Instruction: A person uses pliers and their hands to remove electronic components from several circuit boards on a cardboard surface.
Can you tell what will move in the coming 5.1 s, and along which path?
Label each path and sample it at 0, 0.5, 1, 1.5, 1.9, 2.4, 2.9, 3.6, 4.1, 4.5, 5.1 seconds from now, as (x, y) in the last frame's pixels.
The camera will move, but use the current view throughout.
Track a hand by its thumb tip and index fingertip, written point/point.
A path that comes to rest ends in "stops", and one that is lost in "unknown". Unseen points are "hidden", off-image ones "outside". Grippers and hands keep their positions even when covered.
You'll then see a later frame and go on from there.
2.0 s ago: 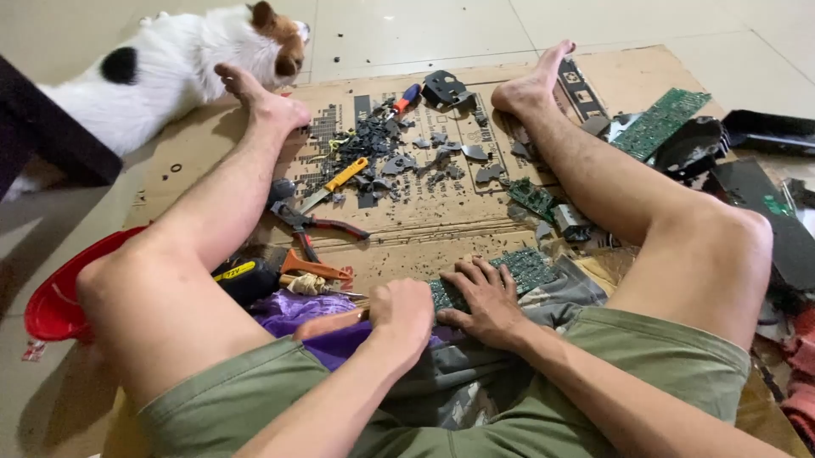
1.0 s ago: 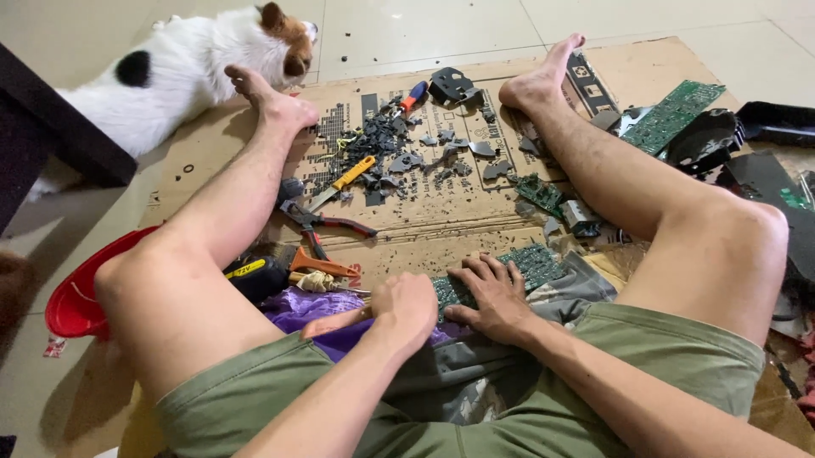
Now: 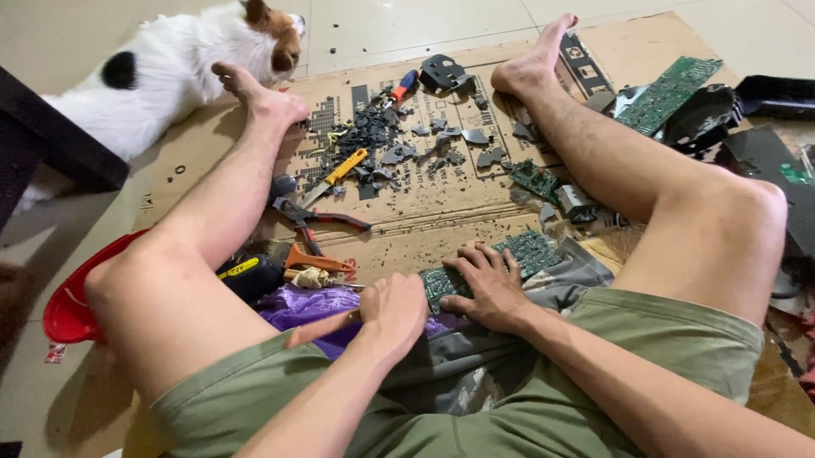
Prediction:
wooden-handled scraper tool: (329, 326) (340, 333) (325, 323) (340, 333) (332, 350) (325, 324) (325, 323) (327, 309) (322, 315) (329, 293) (316, 312)
left hand: (209, 72)/(229, 83) (207, 66)/(223, 80) (232, 53)/(222, 74) (210, 66)/(224, 79) (210, 65)/(228, 78) (208, 66)/(223, 81) (210, 61)/(221, 74) (203, 68)/(221, 79) (242, 48)/(228, 77) (211, 67)/(226, 82) (212, 62)/(230, 78)

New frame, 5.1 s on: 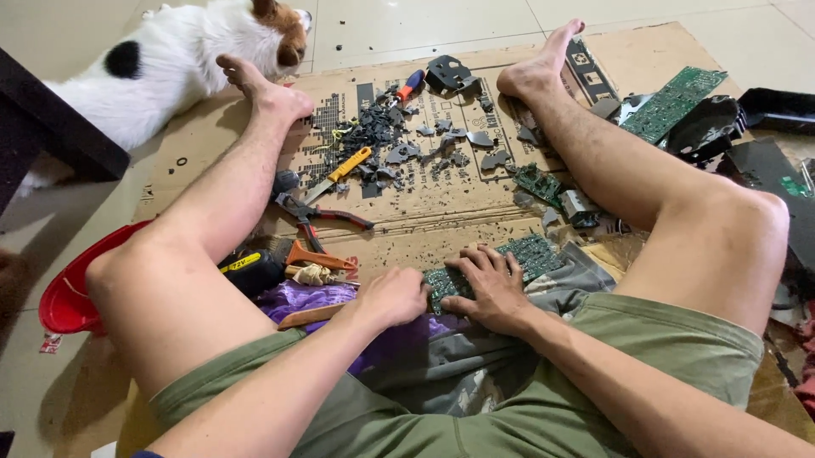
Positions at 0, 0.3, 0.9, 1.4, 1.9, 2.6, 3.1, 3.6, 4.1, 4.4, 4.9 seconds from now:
wooden-handled scraper tool: (317, 314) (330, 286) (328, 293) (318, 326) (334, 327) (345, 323) (333, 319) (339, 337) (346, 349) (330, 343) (329, 290)

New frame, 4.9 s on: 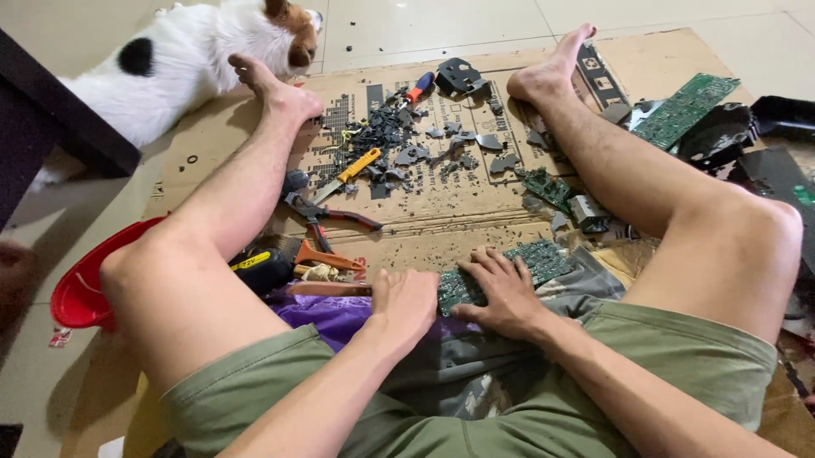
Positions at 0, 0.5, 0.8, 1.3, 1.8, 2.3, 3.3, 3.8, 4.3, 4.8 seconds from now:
wooden-handled scraper tool: (336, 289) (341, 289) (339, 295) (343, 296) (338, 305) (345, 330) (333, 352) (340, 301) (347, 327) (351, 312)

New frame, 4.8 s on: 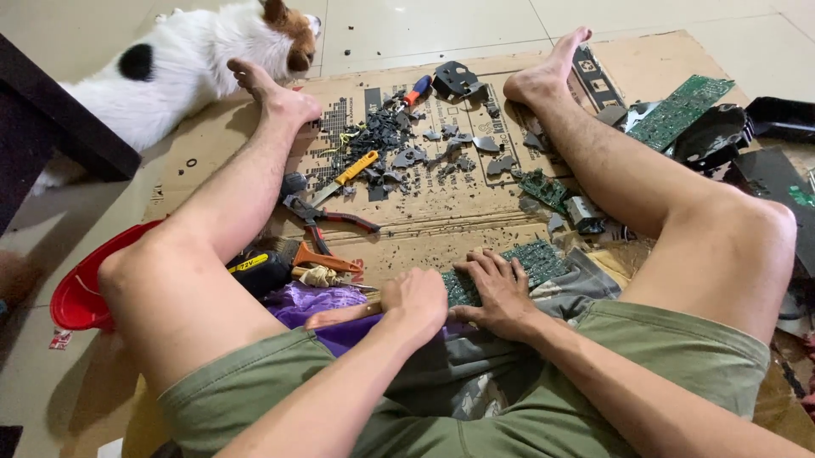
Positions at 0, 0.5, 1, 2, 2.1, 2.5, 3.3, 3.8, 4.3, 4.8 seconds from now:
wooden-handled scraper tool: (349, 313) (342, 327) (349, 349) (339, 294) (335, 319) (345, 314) (340, 305) (337, 316) stops
left hand: (230, 58)/(240, 79) (225, 63)/(235, 77) (265, 50)/(233, 73) (223, 71)/(239, 83) stops

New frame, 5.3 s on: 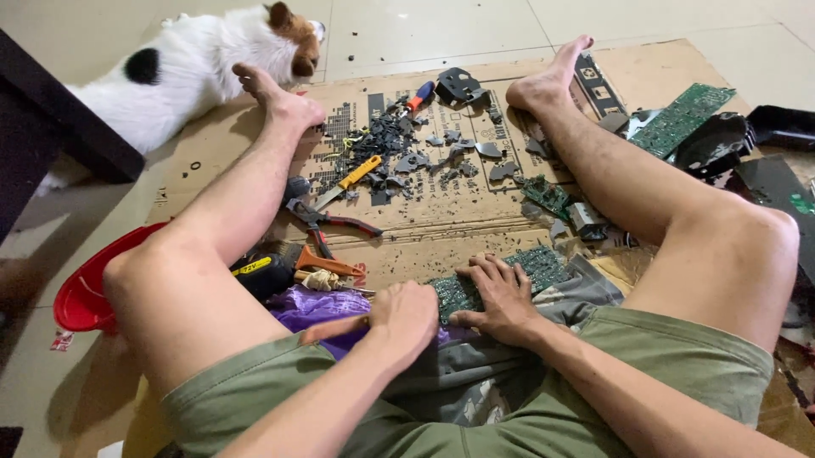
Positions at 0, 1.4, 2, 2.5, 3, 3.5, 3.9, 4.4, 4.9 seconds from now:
wooden-handled scraper tool: (340, 327) (349, 338) (334, 327) (319, 331) (320, 333) (335, 340) (336, 342) (332, 352) (331, 363)

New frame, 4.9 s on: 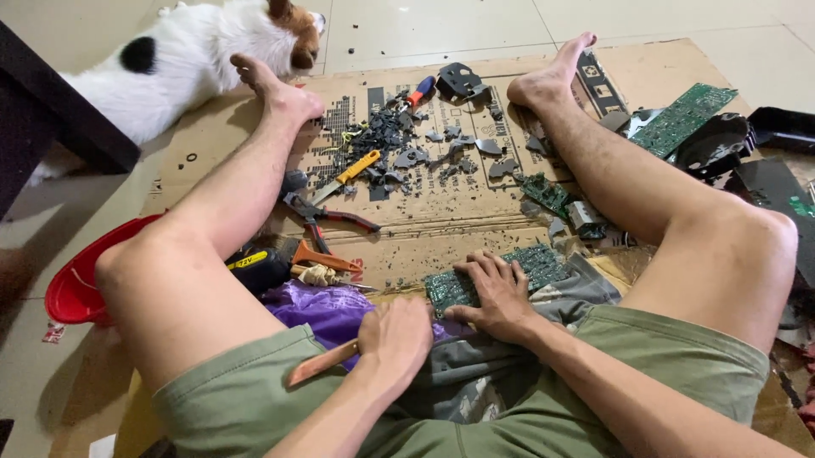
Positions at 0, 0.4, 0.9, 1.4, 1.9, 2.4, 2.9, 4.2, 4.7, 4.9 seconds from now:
wooden-handled scraper tool: (327, 360) (322, 346) (317, 314) (333, 295) (351, 309) hidden hidden (338, 336) hidden hidden
long green circuit board: (495, 280) (495, 280) (497, 280) (495, 281) (496, 280) (499, 294) stops
right hand: (446, 313)/(458, 266) (446, 316)/(458, 267) (450, 315)/(458, 265) (447, 315)/(458, 268) (474, 315)/(454, 265) (440, 296)/(473, 261) stops

